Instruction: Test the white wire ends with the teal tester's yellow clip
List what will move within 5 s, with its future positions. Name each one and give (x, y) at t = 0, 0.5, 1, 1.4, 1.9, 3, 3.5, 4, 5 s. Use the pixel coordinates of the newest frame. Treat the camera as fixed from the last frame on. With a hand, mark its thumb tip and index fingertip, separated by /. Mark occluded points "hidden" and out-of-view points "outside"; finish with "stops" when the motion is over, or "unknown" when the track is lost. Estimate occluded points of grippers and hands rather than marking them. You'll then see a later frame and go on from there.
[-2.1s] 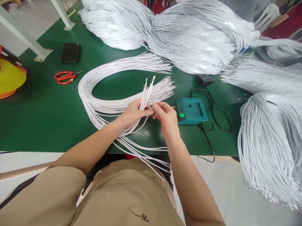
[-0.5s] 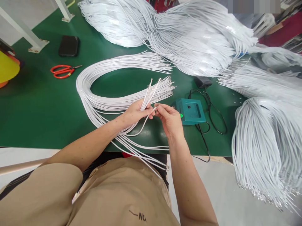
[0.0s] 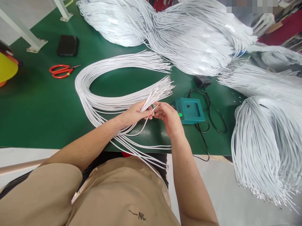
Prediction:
left hand: (154, 112)/(158, 106) (154, 112)/(155, 105) (155, 110)/(154, 103) (155, 112)/(154, 104) (153, 110)/(152, 101) (155, 104)/(153, 106) (154, 109)/(147, 107) (156, 107)/(145, 106) (154, 108)/(155, 97)
right hand: (158, 104)/(154, 107) (158, 108)/(155, 110) (167, 107)/(163, 108) (167, 106)/(164, 106) (167, 104)/(167, 99) (159, 96)/(157, 98) (164, 93)/(162, 96) (154, 101)/(155, 106) (156, 102)/(155, 104)

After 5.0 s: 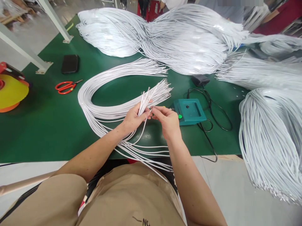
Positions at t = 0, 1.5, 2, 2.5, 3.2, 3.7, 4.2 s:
handful of white wires: (141, 112) (144, 112) (139, 111) (139, 116) (145, 117) (143, 115) (141, 113)
left hand: (152, 113)/(152, 102) (153, 114)/(152, 108) (150, 112)/(148, 108) (150, 116)/(148, 110) (155, 122)/(147, 120) (155, 119)/(147, 119) (154, 117)/(146, 114)
right hand: (153, 107)/(152, 109) (170, 105)/(170, 99) (144, 122)/(145, 122) (137, 137)/(137, 141) (165, 102)/(165, 112) (156, 107)/(157, 111) (156, 106)/(155, 114)

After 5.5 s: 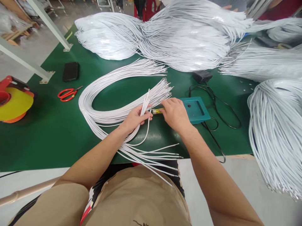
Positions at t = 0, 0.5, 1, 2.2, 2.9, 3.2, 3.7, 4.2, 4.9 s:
left hand: (153, 115)/(151, 106) (153, 115)/(153, 107) (155, 117)/(153, 110) (152, 115)/(152, 119) (151, 117)/(145, 115) (152, 118)/(145, 116) (150, 117)/(146, 116) (151, 118)/(148, 115) (154, 116)/(154, 112)
right hand: (160, 108)/(159, 107) (165, 111)/(163, 111) (171, 105)/(172, 100) (154, 105)/(155, 107) (150, 108)/(150, 112) (151, 110)/(151, 110) (153, 112)/(155, 113) (152, 111)/(151, 112) (165, 111)/(162, 109)

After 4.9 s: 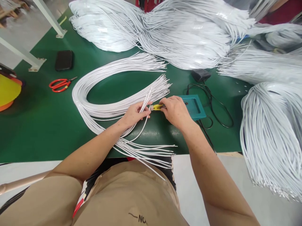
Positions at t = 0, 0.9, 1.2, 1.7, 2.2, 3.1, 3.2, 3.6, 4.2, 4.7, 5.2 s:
handful of white wires: (142, 110) (141, 109) (137, 111) (140, 112) (134, 110) (137, 112) (137, 112) (138, 112) (141, 111) (141, 111) (136, 111)
left hand: (152, 112)/(152, 107) (150, 113)/(150, 106) (147, 112)/(146, 106) (149, 114)/(151, 113) (148, 111)/(142, 109) (148, 113)/(152, 104) (148, 113)/(152, 104) (149, 112)/(152, 104) (150, 113)/(152, 104) (150, 114)/(150, 106) (147, 109)/(148, 110)
right hand: (163, 107)/(160, 105) (172, 101)/(174, 92) (137, 127)/(137, 128) (147, 112)/(149, 118) (146, 103)/(147, 108) (150, 105)/(149, 109) (150, 105)/(149, 111) (154, 107)/(153, 107) (165, 106)/(161, 108) (174, 100)/(175, 92) (134, 139)/(135, 141)

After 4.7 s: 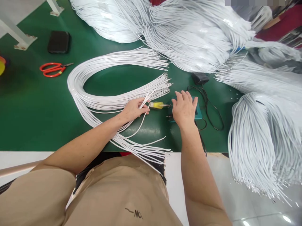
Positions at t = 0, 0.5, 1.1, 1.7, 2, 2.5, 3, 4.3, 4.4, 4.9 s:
left hand: (150, 110)/(151, 103) (149, 106)/(148, 107) (153, 113)/(152, 110) (152, 112)/(145, 109) (152, 113)/(145, 109) (152, 112)/(146, 110) (152, 113)/(156, 105) (154, 109)/(153, 101) stops
right hand: (175, 100)/(176, 92) (132, 135)/(132, 136) (153, 99)/(156, 104) (163, 96)/(161, 99) (153, 103)/(153, 104) (152, 106)/(151, 101) (153, 108)/(153, 107) (165, 107)/(161, 105) (165, 106)/(161, 104) (168, 101)/(167, 96)

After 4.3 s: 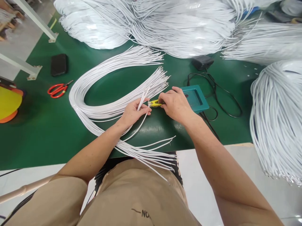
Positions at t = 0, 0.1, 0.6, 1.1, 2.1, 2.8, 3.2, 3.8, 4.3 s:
left hand: (151, 109)/(149, 100) (150, 108)/(149, 100) (150, 110)/(148, 102) (144, 107)/(144, 98) (146, 109)/(146, 100) (147, 108)/(147, 100) (149, 110)/(148, 102) (144, 106)/(143, 107) (145, 109)/(147, 110)
right hand: (163, 103)/(160, 102) (163, 103)/(159, 101) (165, 97)/(163, 91) (155, 103)/(153, 100) (150, 102)/(149, 105) (162, 102)/(159, 104) (163, 98)/(162, 95) (132, 132)/(133, 134) (136, 128)/(140, 136)

